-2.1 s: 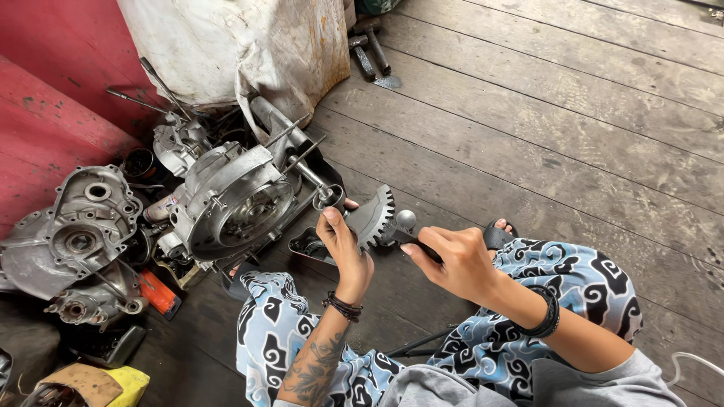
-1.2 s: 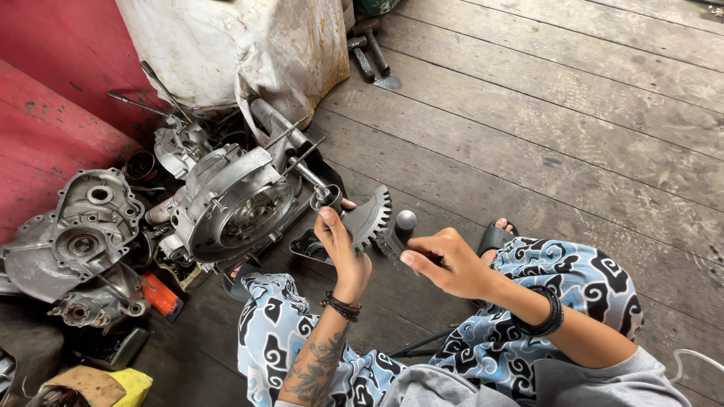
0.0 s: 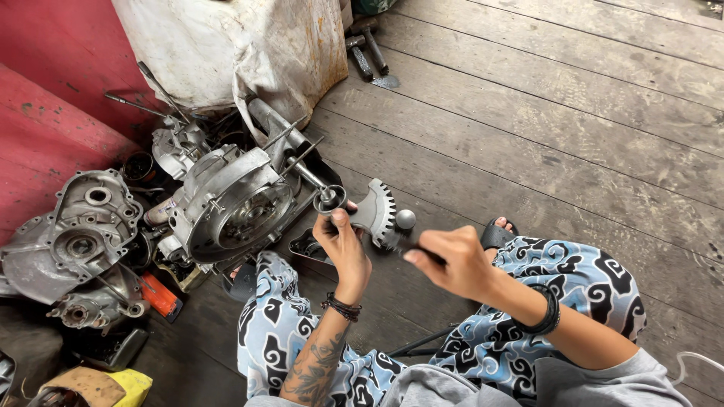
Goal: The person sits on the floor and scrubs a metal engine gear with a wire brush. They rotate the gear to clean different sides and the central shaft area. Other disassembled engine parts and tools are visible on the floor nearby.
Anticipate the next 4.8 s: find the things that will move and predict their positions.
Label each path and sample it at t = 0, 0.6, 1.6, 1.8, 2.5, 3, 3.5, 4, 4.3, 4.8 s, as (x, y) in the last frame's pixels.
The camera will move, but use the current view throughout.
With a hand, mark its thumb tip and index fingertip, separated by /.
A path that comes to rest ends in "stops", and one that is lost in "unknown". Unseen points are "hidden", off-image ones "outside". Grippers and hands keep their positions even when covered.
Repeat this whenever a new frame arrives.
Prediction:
toothed metal sector gear with shaft: (365, 211) (364, 212) (360, 210) (358, 212) (369, 228) (370, 229) (387, 227) stops
black wire brush: (424, 250) (421, 250) (449, 210) (455, 215) (441, 249) (452, 245) (459, 209) (459, 219) (459, 229) (462, 227)
left hand: (336, 205)/(356, 213) (336, 203)/(355, 213) (322, 195)/(353, 206) (326, 202)/(351, 209) (380, 238)/(357, 232) (378, 243)/(354, 237) (404, 234)/(371, 232) (404, 235)/(373, 234) (406, 236)/(375, 235) (412, 240)/(379, 237)
right hand: (408, 252)/(431, 262) (404, 248)/(429, 259) (423, 219)/(432, 211) (439, 216)/(440, 209) (412, 263)/(415, 257) (421, 265)/(420, 257) (416, 262)/(428, 236) (414, 272)/(429, 247) (408, 282)/(428, 257) (409, 278)/(432, 257)

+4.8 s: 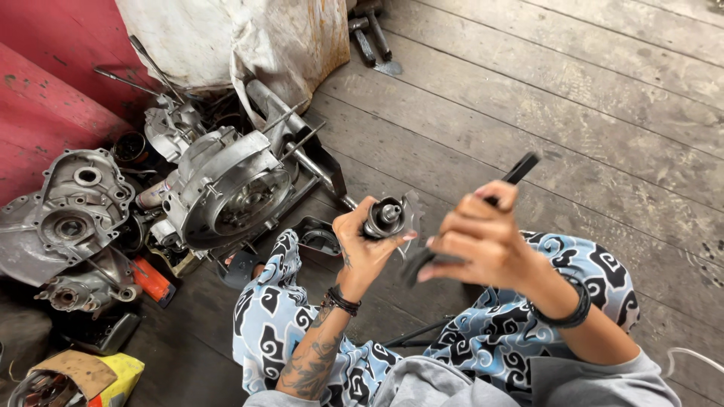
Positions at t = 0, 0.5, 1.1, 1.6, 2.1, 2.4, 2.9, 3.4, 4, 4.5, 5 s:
toothed metal sector gear with shaft: (396, 219) (398, 218) (391, 217) (393, 218) (397, 217) (393, 217) (392, 216) (392, 216) (401, 217) (376, 182) (392, 198)
black wire brush: (469, 218) (467, 223) (474, 211) (472, 210) (474, 212) (472, 211) (467, 209) (469, 205) (470, 219) (483, 178) (431, 206)
left hand: (417, 231)/(382, 226) (416, 228)/(383, 222) (407, 224)/(375, 221) (411, 226)/(377, 223) (417, 226)/(380, 224) (412, 223)/(378, 223) (409, 224)/(375, 225) (410, 222)/(377, 223) (416, 232)/(379, 226) (374, 187)/(377, 186) (380, 197)/(385, 193)
right hand: (414, 270)/(436, 248) (411, 277)/(434, 255) (421, 263)/(443, 238) (419, 260)/(438, 237) (419, 262)/(438, 239) (418, 262)/(438, 237) (419, 257)/(437, 232) (421, 253)/(440, 228) (416, 271)/(436, 250) (483, 176)/(476, 171) (423, 205)/(423, 197)

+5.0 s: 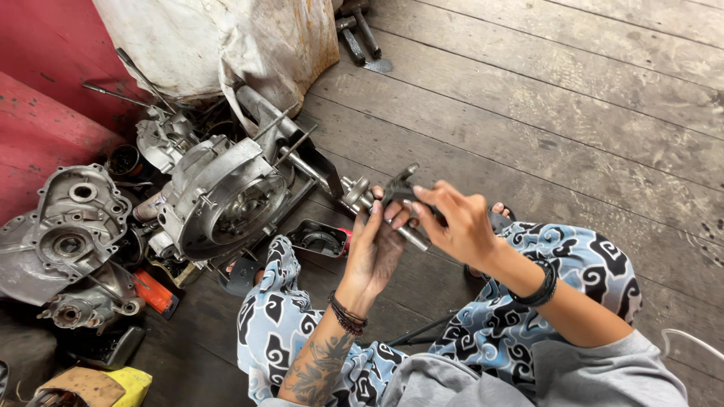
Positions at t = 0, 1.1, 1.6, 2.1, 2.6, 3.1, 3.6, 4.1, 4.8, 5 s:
toothed metal sector gear with shaft: (387, 201) (388, 202) (381, 204) (393, 208) (390, 204) (386, 206) (388, 208) (393, 202) (404, 207) (403, 207)
black wire brush: (428, 206) (455, 195) (442, 216) (451, 214) (444, 231) (439, 229) (453, 212) (459, 195) (460, 191) (454, 200)
left hand: (375, 201)/(380, 196) (339, 230)/(387, 229) (349, 210)/(374, 157) (365, 228)/(388, 165) (368, 228)/(380, 163) (357, 237)/(376, 161) (358, 235)/(377, 158) (383, 208)/(382, 166) (401, 217)/(395, 173) (400, 219)/(394, 170)
right hand: (419, 206)/(418, 198) (437, 194)/(429, 189) (418, 222)/(407, 218) (431, 215)/(426, 211) (417, 239)/(417, 240) (418, 235)/(414, 233) (429, 215)/(426, 211) (429, 213)/(422, 219) (422, 221)/(423, 228) (421, 229)/(413, 233)

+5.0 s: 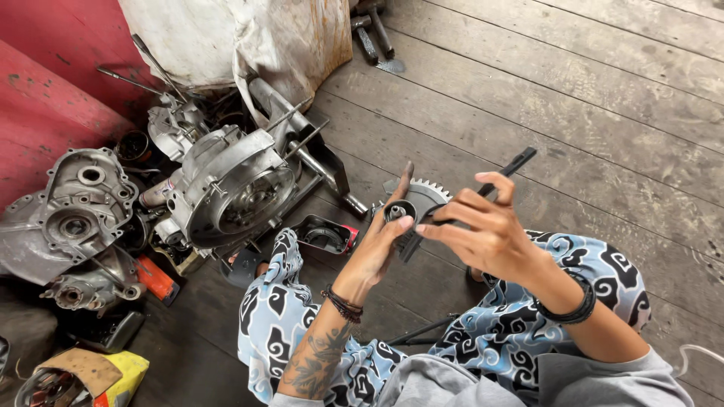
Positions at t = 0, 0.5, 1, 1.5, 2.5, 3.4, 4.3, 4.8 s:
toothed metal sector gear with shaft: (414, 205) (411, 203) (414, 203) (409, 212) (461, 207) (407, 202) (404, 202) (401, 203)
black wire brush: (467, 200) (466, 203) (466, 202) (516, 171) (498, 161) (455, 180) (459, 193) (464, 208)
left hand: (411, 216)/(406, 166) (412, 212)/(412, 168) (411, 213)/(415, 169) (382, 198)/(413, 179) (448, 234)/(447, 208) (416, 211)/(422, 190) (352, 185)/(410, 177) (371, 188)/(411, 174)
right hand: (431, 228)/(423, 231) (426, 227)/(423, 231) (427, 226)/(424, 230) (481, 180)/(478, 167) (475, 149)/(454, 179) (432, 189)/(435, 194) (432, 192)/(442, 195) (440, 222)/(440, 180)

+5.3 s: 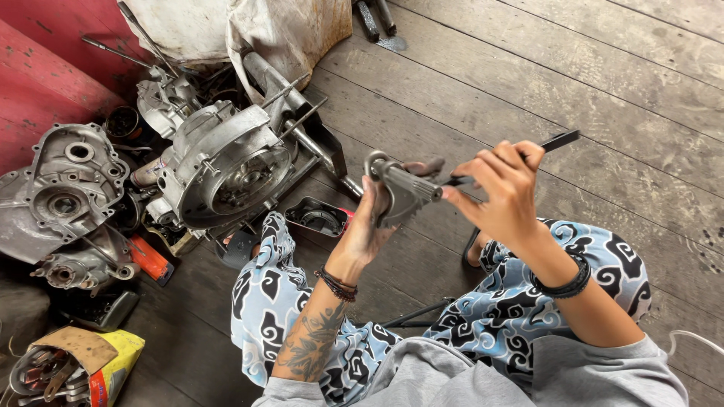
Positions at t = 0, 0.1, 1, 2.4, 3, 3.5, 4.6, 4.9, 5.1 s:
toothed metal sector gear with shaft: (399, 189) (407, 191) (408, 190) (394, 185) (392, 182) (394, 176) (389, 177) (398, 186) (395, 182)
black wire brush: (498, 165) (497, 164) (496, 169) (494, 157) (482, 165) (457, 183) (463, 182) (457, 187) (465, 175)
left hand: (370, 158)/(400, 158) (379, 156)/(413, 157) (341, 173)/(428, 158) (351, 170)/(412, 148) (336, 171)/(396, 146) (331, 173)/(398, 145) (328, 167)/(387, 145) (339, 175)/(393, 153) (329, 169)/(390, 151)
right hand: (436, 189)/(456, 178) (436, 183)/(456, 176) (436, 177)/(447, 175) (437, 179)/(464, 166) (420, 187)/(448, 175) (408, 213)/(431, 199) (409, 214)/(435, 199) (402, 222)/(429, 207) (411, 206)/(440, 188)

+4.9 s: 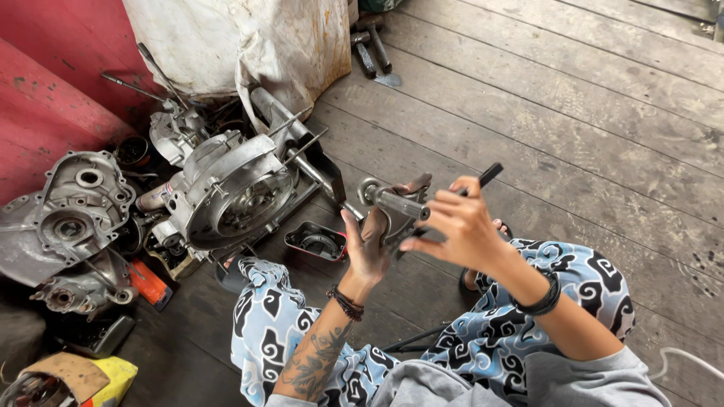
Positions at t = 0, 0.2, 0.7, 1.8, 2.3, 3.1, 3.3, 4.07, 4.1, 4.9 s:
black wire brush: (449, 210) (457, 200) (492, 175) (470, 198) (478, 191) (484, 187) (474, 195) (471, 204) (467, 210) (473, 178)
left hand: (340, 199)/(390, 180) (331, 194)/(388, 178) (348, 198)/(393, 186) (365, 199)/(409, 173) (369, 184)/(396, 179) (370, 201)/(400, 171) (382, 203)/(412, 175) (364, 201)/(404, 171) (365, 201)/(405, 172) (431, 208)/(413, 187)
right hand: (399, 243)/(424, 230) (407, 228)/(434, 212) (437, 194)/(466, 183) (409, 228)/(437, 215) (420, 217)/(449, 203) (424, 203)/(451, 196) (417, 215)/(441, 208) (422, 209)/(441, 209) (419, 213)/(437, 214) (435, 190)/(440, 190)

